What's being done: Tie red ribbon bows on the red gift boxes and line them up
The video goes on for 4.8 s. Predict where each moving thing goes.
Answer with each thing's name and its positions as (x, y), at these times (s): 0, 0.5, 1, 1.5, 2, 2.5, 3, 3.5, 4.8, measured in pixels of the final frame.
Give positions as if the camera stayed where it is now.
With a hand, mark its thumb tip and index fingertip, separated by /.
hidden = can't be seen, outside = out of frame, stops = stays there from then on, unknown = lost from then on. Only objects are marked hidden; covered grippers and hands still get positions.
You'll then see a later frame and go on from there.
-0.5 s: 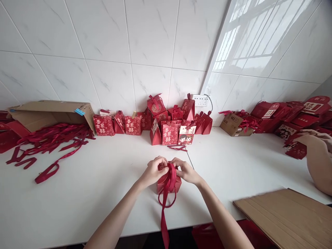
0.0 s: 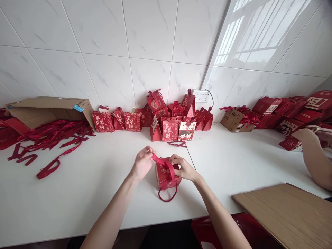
red satin ribbon: (166, 165) (166, 166) (168, 166) (167, 163) (173, 152) (175, 140) (167, 142) (167, 145) (167, 164)
left hand: (155, 154)/(151, 154) (131, 136)/(131, 133) (126, 135)/(119, 127) (147, 137)/(133, 121) (168, 147)/(170, 143) (176, 145)/(177, 138) (168, 135)/(166, 137) (170, 144)/(169, 147) (132, 168)/(129, 172)
right hand: (166, 170)/(173, 171) (178, 154)/(179, 160) (193, 159)/(193, 158) (193, 148)/(195, 143) (183, 138)/(184, 137) (180, 135)/(180, 136) (174, 142)/(176, 143) (169, 151)/(172, 146) (206, 159)/(205, 155)

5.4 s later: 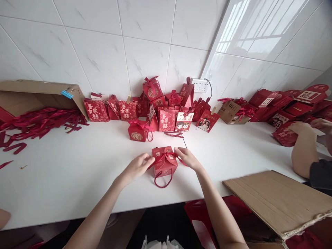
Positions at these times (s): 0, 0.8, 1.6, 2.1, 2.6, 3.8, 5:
red satin ribbon: (164, 156) (164, 156) (162, 156) (160, 153) (163, 150) (164, 152) (164, 157)
left hand: (153, 159)/(148, 164) (152, 161)/(141, 165) (155, 156)/(147, 163) (153, 156)/(155, 160) (166, 148)/(166, 152) (163, 150)/(165, 156) (157, 157)/(160, 155)
right hand: (173, 148)/(173, 155) (175, 152)/(178, 156) (168, 153)/(165, 156) (165, 153)/(162, 151) (164, 154)/(163, 154) (167, 152)/(168, 152) (173, 156)/(174, 160)

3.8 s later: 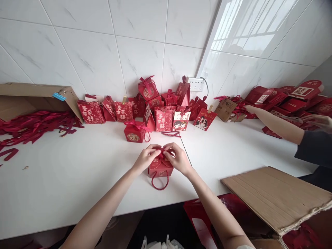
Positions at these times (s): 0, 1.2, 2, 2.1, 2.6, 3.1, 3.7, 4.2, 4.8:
left hand: (160, 151)/(162, 157) (154, 159)/(157, 156) (153, 157)/(149, 165) (153, 157)/(149, 165) (151, 157)/(147, 165) (151, 152)/(150, 158) (155, 146)/(151, 150) (156, 146)/(155, 149) (164, 143)/(163, 135)
right hand: (164, 152)/(165, 153) (171, 157)/(172, 161) (166, 159)/(173, 166) (166, 157)/(173, 165) (170, 157)/(177, 163) (176, 153)/(175, 163) (167, 143)/(170, 146) stops

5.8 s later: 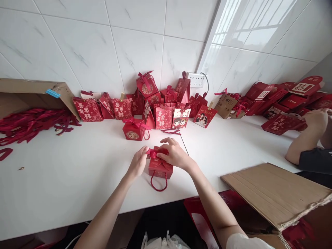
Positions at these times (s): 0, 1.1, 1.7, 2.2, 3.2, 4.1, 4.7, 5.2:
red gift box with rope handle: (161, 164) (161, 163) (162, 163) (163, 164) (172, 162) (174, 164) stops
red satin ribbon: (156, 154) (163, 155) (163, 157) (164, 157) (172, 156) (174, 157) stops
left hand: (148, 146)/(150, 157) (155, 160)/(163, 154) (154, 155)/(155, 154) (153, 158)/(154, 160) (161, 164)/(158, 164) (169, 153)/(165, 156) (171, 155)/(174, 158) (171, 156)/(176, 157)
right hand: (159, 153)/(158, 152) (173, 148)/(175, 153) (174, 158)/(180, 167) (177, 159)/(182, 167) (186, 157)/(188, 152) (177, 174)/(174, 175) (183, 150)/(182, 158) (186, 169)/(190, 179)

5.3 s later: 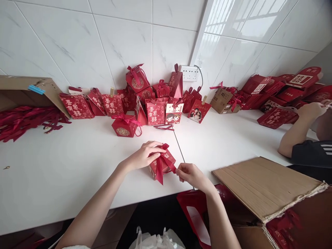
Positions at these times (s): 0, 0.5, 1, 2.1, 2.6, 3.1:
red gift box with rope handle: (162, 163) (162, 162) (161, 161) (162, 160) (162, 160) (168, 157)
red satin ribbon: (162, 155) (160, 156) (160, 156) (162, 153) (162, 154) (171, 160)
left hand: (160, 153)/(166, 153) (150, 152)/(145, 158) (150, 154)/(144, 163) (152, 147)/(146, 156) (150, 147)/(148, 156) (167, 165)/(167, 167)
right hand: (177, 170)/(181, 179) (167, 143)/(173, 151) (170, 147)/(173, 150) (175, 144)/(180, 155) (171, 153)/(172, 148) (165, 173)/(183, 143)

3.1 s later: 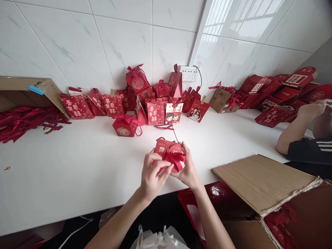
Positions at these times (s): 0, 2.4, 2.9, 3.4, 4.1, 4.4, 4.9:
red gift box with cartoon wedding couple and gold loop: (198, 111) (198, 111) (198, 111) (196, 115) (158, 148) (151, 153) (153, 157)
left hand: (169, 163)/(168, 164) (276, 237)/(280, 243) (189, 163)/(192, 165) (151, 144)/(156, 150) (146, 149)/(144, 146) (148, 138)/(148, 139) (151, 144)/(155, 144)

